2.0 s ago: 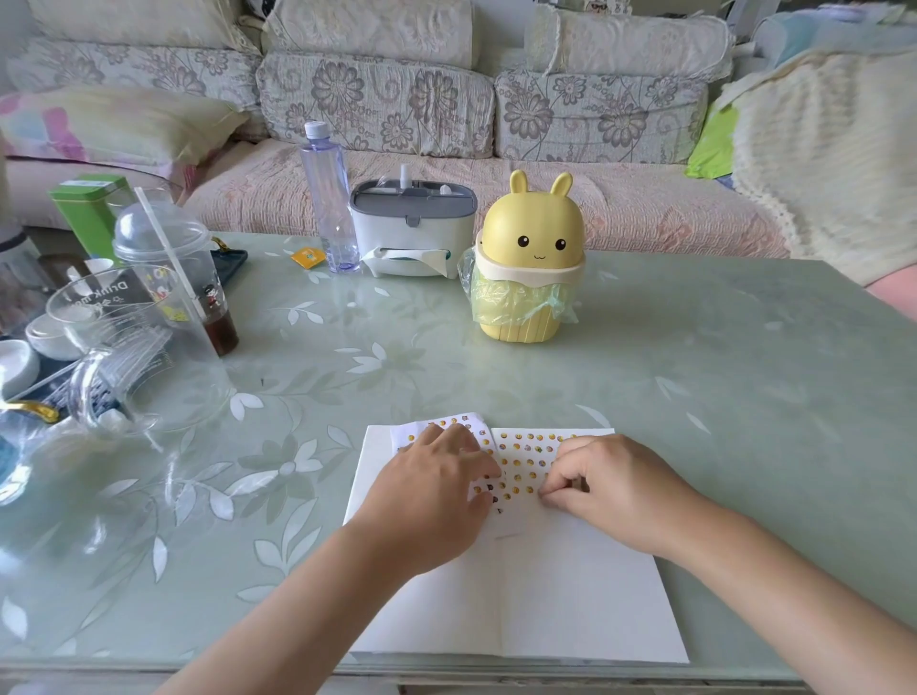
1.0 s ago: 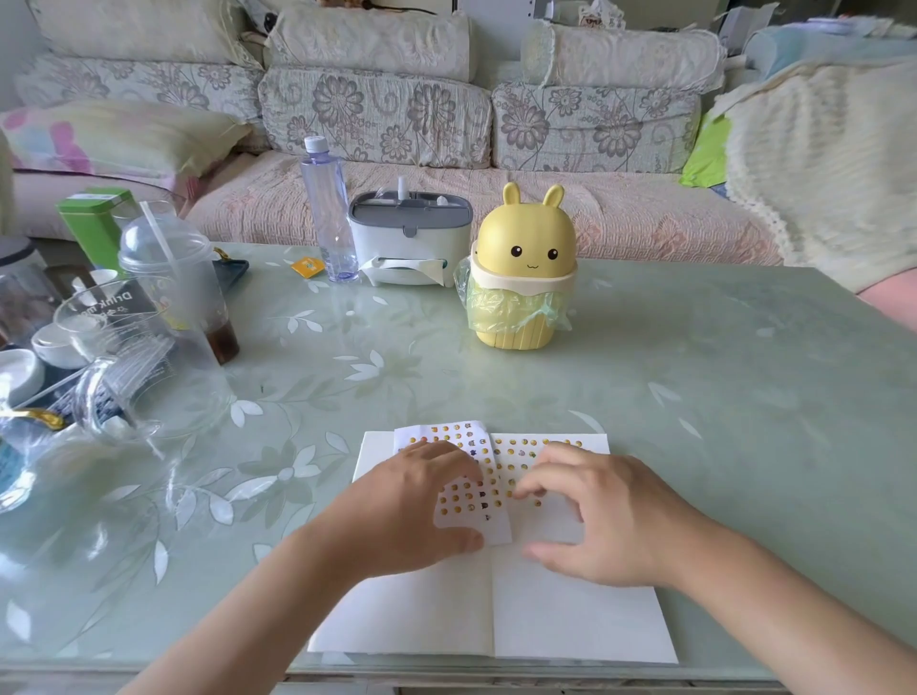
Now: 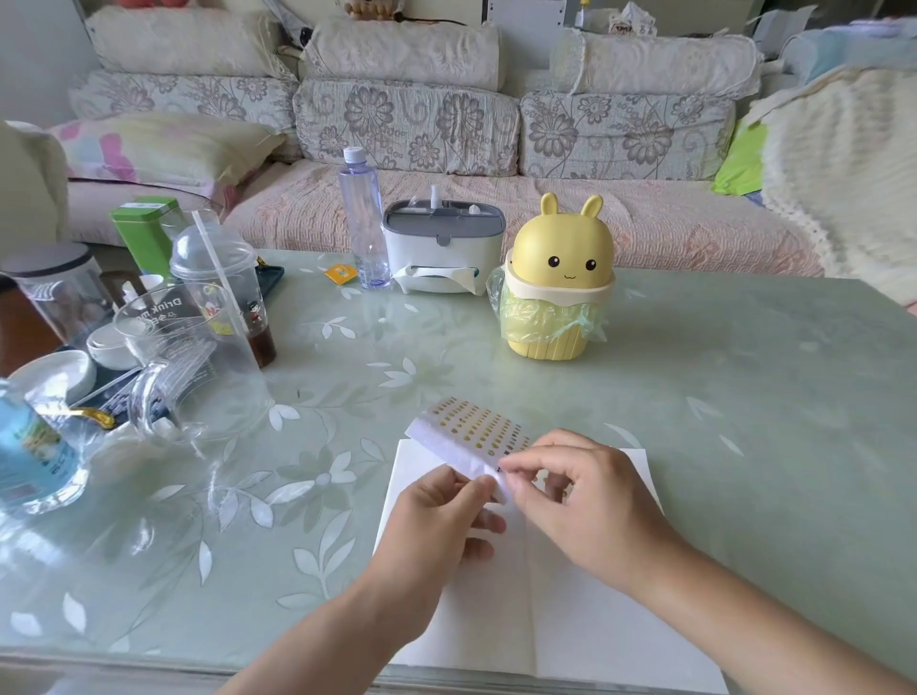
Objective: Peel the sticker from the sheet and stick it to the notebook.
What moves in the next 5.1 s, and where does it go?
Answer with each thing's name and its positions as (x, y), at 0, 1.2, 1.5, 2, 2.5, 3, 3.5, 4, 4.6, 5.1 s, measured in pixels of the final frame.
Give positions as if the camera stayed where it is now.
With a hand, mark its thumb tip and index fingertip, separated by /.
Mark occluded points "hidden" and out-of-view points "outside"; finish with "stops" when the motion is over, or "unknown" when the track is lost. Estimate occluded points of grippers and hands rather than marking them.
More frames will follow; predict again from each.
white emoji sticker sheet: (470, 440) (498, 455) (508, 453) (502, 453) (512, 454) (527, 465) (531, 447) (485, 439) (498, 445) (505, 452)
small emoji sticker: hidden hidden (515, 508) (590, 503) (590, 509) hidden hidden hidden hidden hidden
left hand: (493, 482)/(506, 491) (507, 472)/(491, 530) (502, 500)/(518, 484) (501, 475)/(513, 454) (513, 479)/(525, 459) (546, 538)/(531, 464) (546, 483)/(504, 538) (523, 482)/(533, 490) (531, 480)/(546, 494) (536, 480)/(529, 506)
right hand: (507, 479)/(500, 474) (521, 491)/(528, 507) (515, 510)/(525, 525) (613, 511)/(623, 522) (607, 525)/(627, 539) (614, 522)/(629, 536) (576, 463)/(582, 481) (542, 478)/(527, 464) (540, 474)/(539, 488) (561, 485)/(564, 500)

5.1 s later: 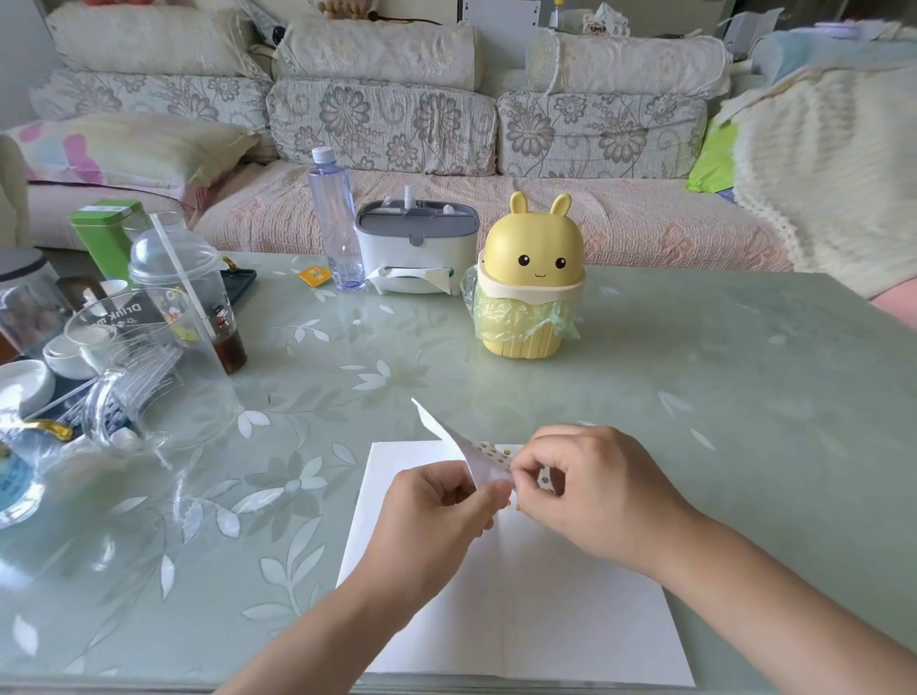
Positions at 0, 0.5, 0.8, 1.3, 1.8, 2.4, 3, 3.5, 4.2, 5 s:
white emoji sticker sheet: (473, 453) (475, 435) (480, 441) (504, 451) (506, 451) (519, 464) (504, 463) (491, 448) (483, 423) (499, 452)
small emoji sticker: hidden hidden (513, 471) (572, 499) (578, 515) hidden hidden hidden hidden hidden
left hand: (504, 480)/(498, 506) (486, 484)/(494, 503) (454, 478)/(431, 526) (488, 483)/(493, 452) (492, 481)/(499, 454) (503, 477)/(503, 445) (485, 491)/(456, 477) (493, 494)/(493, 496) (499, 458)/(517, 470) (486, 470)/(490, 456)
right hand: (527, 484)/(531, 499) (516, 462)/(512, 482) (520, 465)/(512, 479) (593, 492)/(600, 513) (600, 531)/(620, 545) (561, 522)/(545, 492) (499, 526)/(503, 496) (506, 484)/(503, 483) (513, 453)/(513, 469) (514, 474)/(515, 495)

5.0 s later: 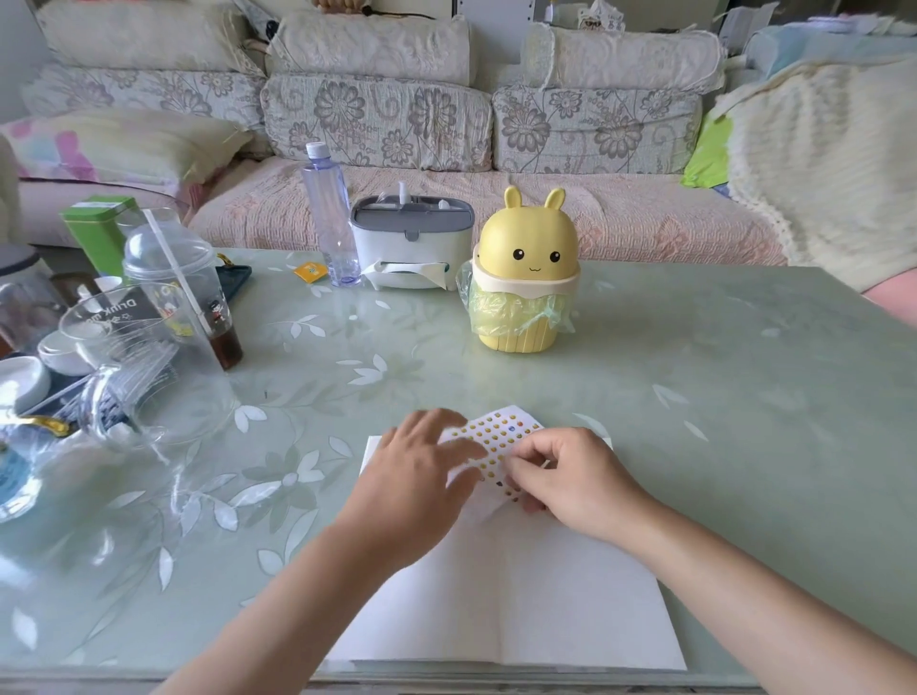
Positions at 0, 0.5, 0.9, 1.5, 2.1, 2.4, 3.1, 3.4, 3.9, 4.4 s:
white emoji sticker sheet: (494, 444) (481, 439) (474, 439) (472, 456) (479, 457) (486, 461) (492, 458) (494, 464) (496, 461) (482, 439)
small yellow emoji sticker: hidden hidden hidden hidden hidden hidden hidden (488, 439) (492, 433) (478, 485)
left hand: (481, 462)/(485, 448) (452, 459)/(425, 417) (448, 471)/(403, 420) (457, 435)/(476, 429) (465, 442)/(486, 446) (483, 448)/(492, 449) (483, 446)/(503, 456) (482, 446)/(498, 453) (483, 446)/(492, 455) (462, 493)/(488, 478)
right hand: (509, 465)/(510, 486) (518, 510)/(543, 528) (523, 536)/(514, 530) (482, 447)/(467, 427) (477, 435)/(477, 438) (491, 439)/(489, 445) (499, 435)/(499, 452) (492, 440)/(483, 445) (499, 432)/(500, 453) (479, 486)/(487, 494)

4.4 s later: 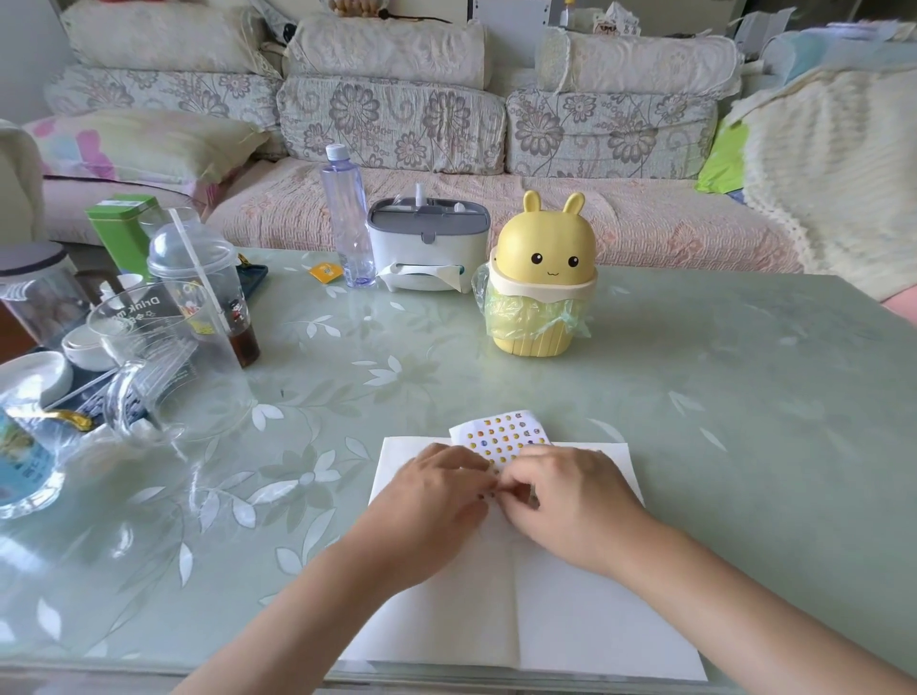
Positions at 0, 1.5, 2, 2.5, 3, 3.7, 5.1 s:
white emoji sticker sheet: (499, 443) (499, 451) (488, 446) (490, 433) (463, 446) (471, 453) (477, 464)
small yellow emoji sticker: (496, 489) (546, 528) (546, 528) (546, 528) (546, 528) hidden hidden
small orange emoji sticker: hidden hidden hidden hidden hidden (477, 461) (520, 539)
left hand: (480, 496)/(504, 481) (493, 500)/(490, 446) (482, 477)/(473, 442) (460, 478)/(466, 470) (464, 453)/(485, 464) (461, 465)/(470, 423) (486, 519)/(474, 467)
right hand: (497, 490)/(505, 498) (562, 535)/(587, 548) (525, 493)/(517, 485) (487, 489)/(476, 467) (479, 448)/(483, 456) (476, 462)/(483, 475) (541, 564)/(525, 555)

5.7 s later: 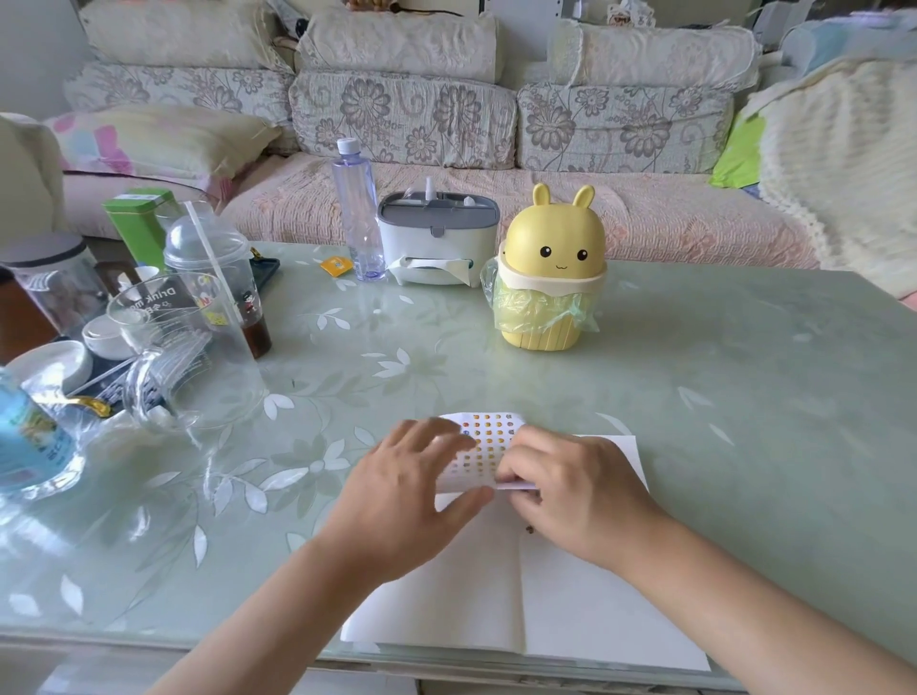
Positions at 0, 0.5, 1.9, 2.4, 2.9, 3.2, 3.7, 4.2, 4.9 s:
white emoji sticker sheet: (480, 449) (452, 433) (504, 518) (488, 483) (485, 483) (468, 491) (466, 494) (464, 499) (482, 474)
small emoji sticker: hidden hidden hidden hidden hidden hidden (503, 515) (504, 517) (586, 497)
left hand: (491, 484)/(473, 456) (489, 466)/(492, 466) (521, 503)/(524, 523) (517, 476)/(494, 479) (484, 516)/(497, 475) (495, 536)/(489, 493) (498, 541)/(494, 496) (485, 537)/(494, 503) (490, 508)/(496, 470)
right hand: (522, 479)/(515, 484) (509, 458)/(511, 466) (525, 493)/(527, 510) (519, 469)/(523, 483) (501, 502)/(511, 514) (507, 513)/(512, 528) (510, 518)/(511, 530) (508, 518)/(512, 526) (587, 503)/(588, 510)

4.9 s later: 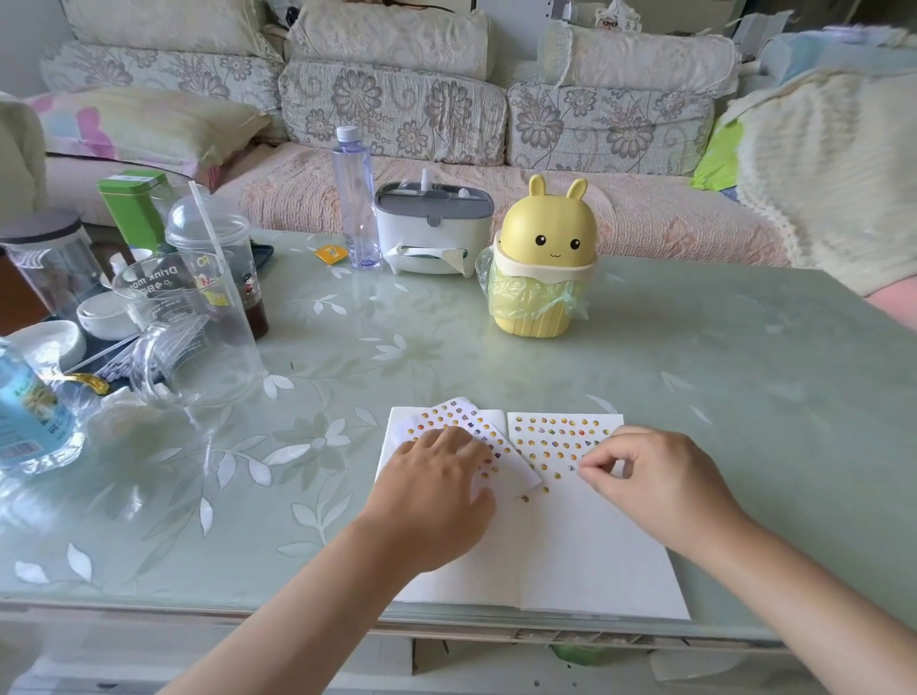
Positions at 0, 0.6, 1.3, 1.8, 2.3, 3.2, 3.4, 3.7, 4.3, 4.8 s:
white emoji sticker sheet: (470, 440) (470, 440) (470, 440) (470, 440) (470, 440) (511, 454) (497, 448) (491, 446) (527, 437) (549, 397)
small emoji sticker: (579, 467) (566, 499) (578, 456) (570, 455) (564, 493) hidden hidden hidden hidden hidden
left hand: (490, 478)/(494, 445) (508, 473)/(508, 435) (579, 460)/(574, 472) (561, 450)/(564, 465) (515, 470)/(520, 445) (511, 513)/(508, 457) (497, 494)/(502, 461) (492, 469)/(506, 452) (485, 438)/(477, 437) (522, 436)/(536, 452)
right hand: (580, 473)/(581, 479) (567, 498)/(579, 505) (577, 472)/(579, 466) (569, 457)/(571, 467) (570, 485)/(577, 502) (531, 501)/(519, 476) (522, 488)/(516, 468) (506, 471)/(503, 460) (551, 443)/(539, 435) (570, 425)/(561, 421)

